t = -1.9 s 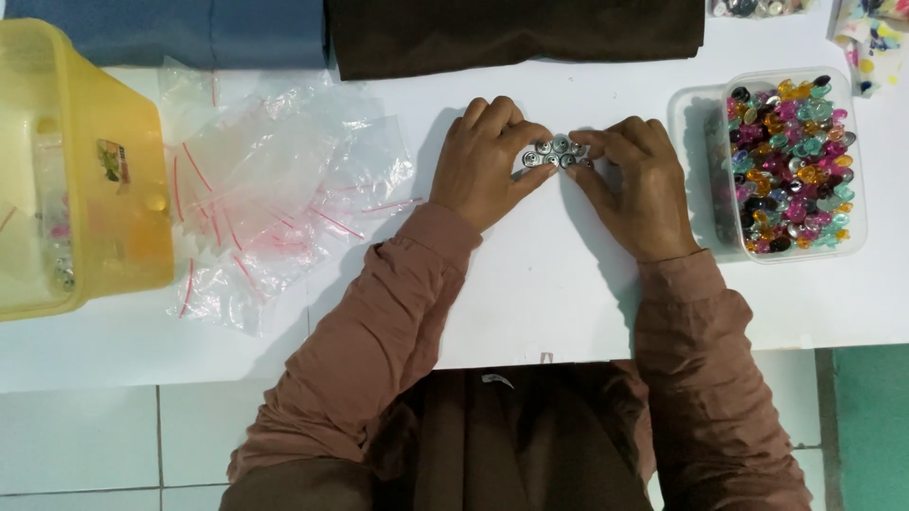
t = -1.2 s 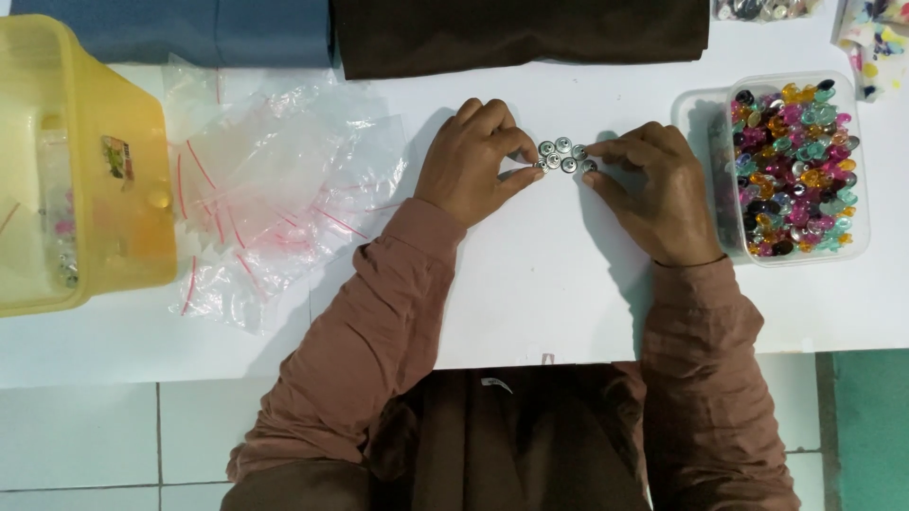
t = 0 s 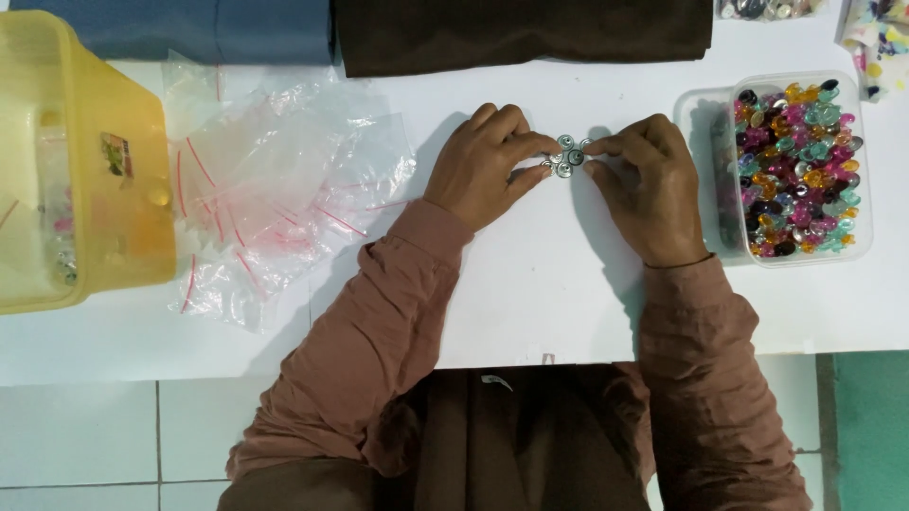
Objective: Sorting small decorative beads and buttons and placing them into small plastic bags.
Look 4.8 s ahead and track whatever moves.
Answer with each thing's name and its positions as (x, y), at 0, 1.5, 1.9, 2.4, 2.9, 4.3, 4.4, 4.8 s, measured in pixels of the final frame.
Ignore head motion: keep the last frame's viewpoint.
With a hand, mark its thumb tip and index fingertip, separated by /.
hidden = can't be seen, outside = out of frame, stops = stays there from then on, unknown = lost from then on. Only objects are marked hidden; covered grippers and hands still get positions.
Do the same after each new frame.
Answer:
round silver button: (587, 156) (588, 155) (655, 135) (639, 141) (625, 146) (585, 171) stops
round silver button: (548, 162) (550, 166) (554, 156) (560, 143) (560, 145) hidden hidden hidden
left hand: (544, 167)/(551, 152) (551, 170)/(553, 158) (551, 175)/(547, 173) (545, 140)/(561, 145) (544, 142)/(558, 148) (572, 165)/(576, 148) (570, 166)/(575, 147) (570, 168)/(576, 158)
right hand: (593, 165)/(592, 156) (598, 156)/(593, 149) (659, 137)/(648, 139) (644, 142)/(636, 147) (635, 146)/(621, 148) (576, 185)/(585, 158) stops

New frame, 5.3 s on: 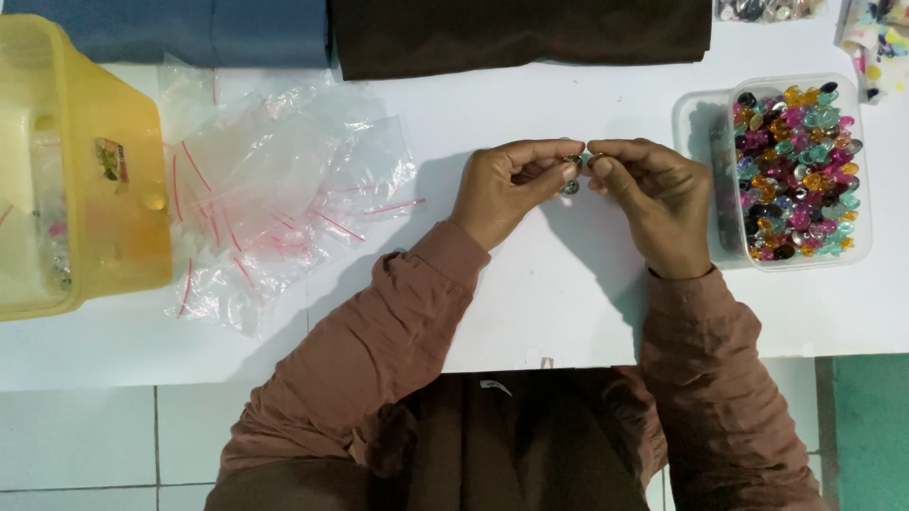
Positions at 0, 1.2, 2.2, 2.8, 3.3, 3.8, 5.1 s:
small clear zip bag with red seal: hidden hidden hidden hidden hidden (279, 161) (509, 105)
round silver button: (578, 160) (541, 153) hidden hidden hidden hidden hidden
left hand: (572, 173)/(575, 148) (531, 151)/(547, 143) (544, 174)/(551, 139) (553, 171)/(557, 118) (402, 220)/(327, 143) (384, 229)/(315, 169) (511, 88)/(515, 75)
right hand: (597, 163)/(595, 149) (592, 165)/(568, 140) (581, 172)/(580, 141) (586, 160)/(579, 139) (523, 147)/(531, 121) (274, 147)/(212, 92) (519, 104)/(527, 100)

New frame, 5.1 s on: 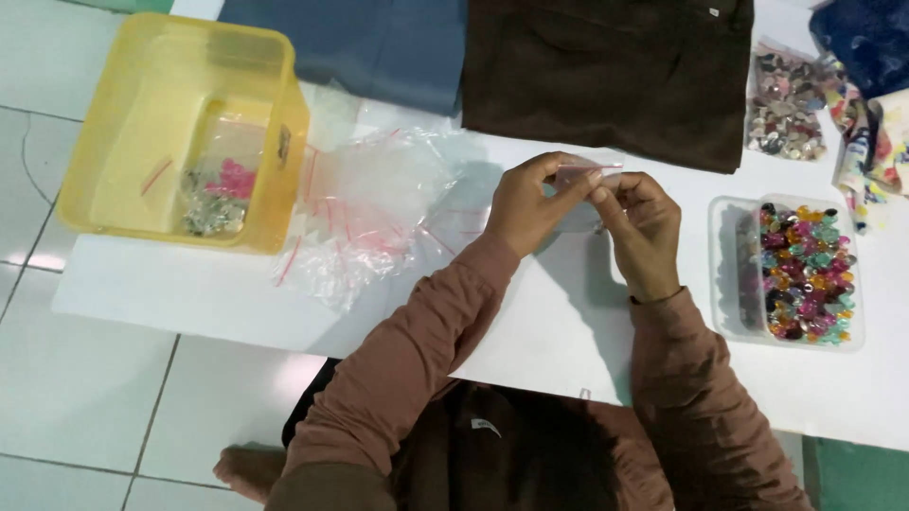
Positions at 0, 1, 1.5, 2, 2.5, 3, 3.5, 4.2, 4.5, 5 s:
small clear zip bag with red seal: (585, 192) (600, 206) (579, 215) (581, 217) (586, 214) (590, 209) (599, 200) (612, 224) stops
left hand: (594, 178)/(594, 171) (606, 206)/(592, 204) (589, 230)/(614, 182) (583, 224)/(613, 192) (590, 229)/(608, 190) (612, 236)/(622, 181) (617, 223)/(620, 172) (620, 248)/(632, 198) (626, 252)/(638, 203) (637, 252)/(642, 204)
right hand: (592, 192)/(597, 191) (602, 208)/(605, 196) (589, 213)/(595, 211) (589, 216)/(596, 223) (585, 221)/(592, 222) (611, 221)/(604, 222) (637, 236)/(646, 186) (660, 226)/(656, 219) (648, 236)/(656, 215) (675, 229)/(671, 205)

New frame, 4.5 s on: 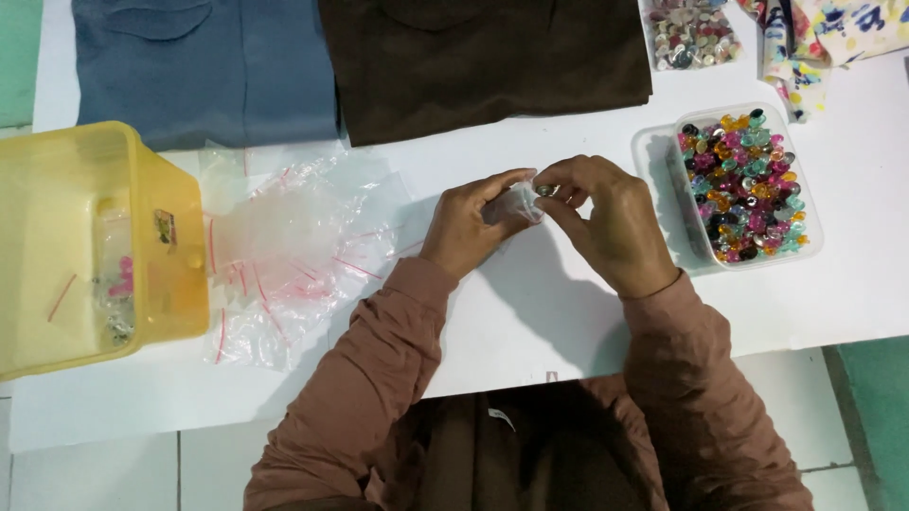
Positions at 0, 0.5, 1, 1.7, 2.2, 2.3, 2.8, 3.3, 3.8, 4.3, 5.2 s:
small clear zip bag with red seal: (514, 204) (507, 201) (508, 205) (508, 203) (508, 203) (507, 206) (510, 207) (512, 207) (490, 186) (503, 196) (506, 201)
left hand: (535, 223)/(531, 171) (541, 221)/(531, 172) (540, 223)/(533, 171) (537, 221)/(532, 171) (536, 221)/(532, 171) (537, 223)/(534, 172) (536, 222)/(533, 172) (539, 224)/(537, 172) (526, 195)/(514, 155) (535, 205)/(529, 167) (533, 212)/(527, 174)
right hand: (546, 202)/(543, 180) (572, 188)/(560, 165) (557, 198)/(552, 201) (567, 181)/(559, 168) (571, 202)/(557, 203) (574, 201)/(560, 195) (574, 208)/(564, 196) (564, 193)/(560, 192) (535, 201)/(525, 190) (556, 191)/(550, 193) (531, 177)/(522, 172)

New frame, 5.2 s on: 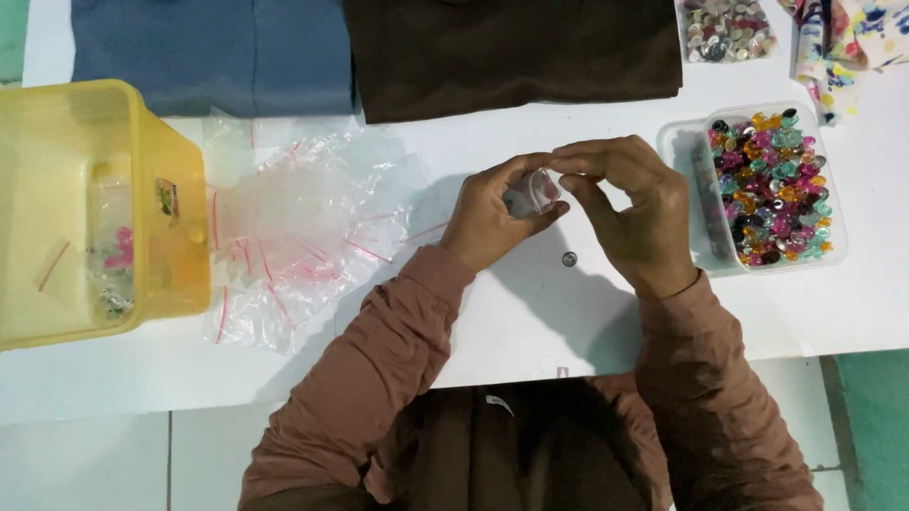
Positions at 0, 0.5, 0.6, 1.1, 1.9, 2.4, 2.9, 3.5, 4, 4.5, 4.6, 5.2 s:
small clear zip bag with red seal: (531, 193) (529, 193) (530, 193) (529, 190) (534, 196) (528, 193) (555, 162) (564, 168) (547, 192) (540, 198) stops
round silver button: (570, 258) (570, 258) (570, 258) (570, 258) (578, 189) hidden hidden hidden hidden hidden hidden hidden
left hand: (557, 207)/(555, 167) (559, 208)/(558, 162) (558, 208)/(557, 160) (559, 206)/(558, 162) (560, 212)/(560, 166) (526, 170)/(565, 139) (551, 216)/(550, 168) (550, 206)/(544, 164) (540, 184)/(533, 183) (546, 187)/(540, 178) stops
right hand: (562, 170)/(555, 165) (579, 190)/(567, 191) (579, 187)/(568, 186) (578, 232)/(574, 219) (585, 184)/(584, 176) (564, 170)/(579, 146) (571, 172)/(573, 163) (570, 172)/(571, 168) (554, 184)/(553, 181) (551, 187)/(551, 186) stops

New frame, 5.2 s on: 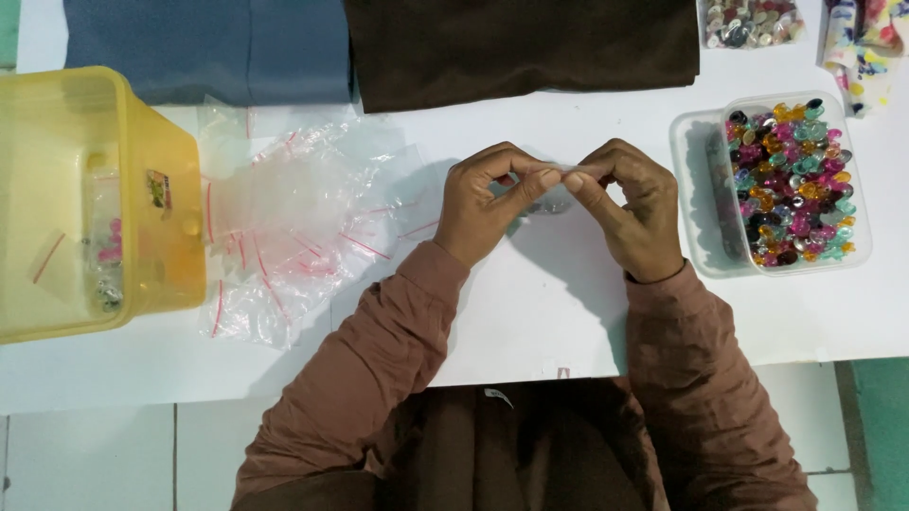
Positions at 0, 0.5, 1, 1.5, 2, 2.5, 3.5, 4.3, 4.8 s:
small clear zip bag with red seal: (551, 187) (541, 161) (554, 180) (555, 179) (558, 163) (556, 185) (546, 193) (544, 198) (572, 167)
left hand: (554, 174)/(554, 172) (530, 167)/(508, 108) (549, 174)/(541, 115) (551, 178)/(550, 145) (549, 182)/(540, 136) (538, 163)/(535, 130) (547, 169)/(546, 162) (549, 173)/(547, 171) (549, 180)/(543, 138)
right hand: (566, 173)/(568, 179) (542, 201)/(544, 184) (585, 161)/(584, 162) (581, 159)/(582, 161) (559, 177)/(571, 173) (566, 178)/(564, 177) (571, 171)/(568, 170) (569, 173)/(565, 173) (598, 150)/(592, 153)

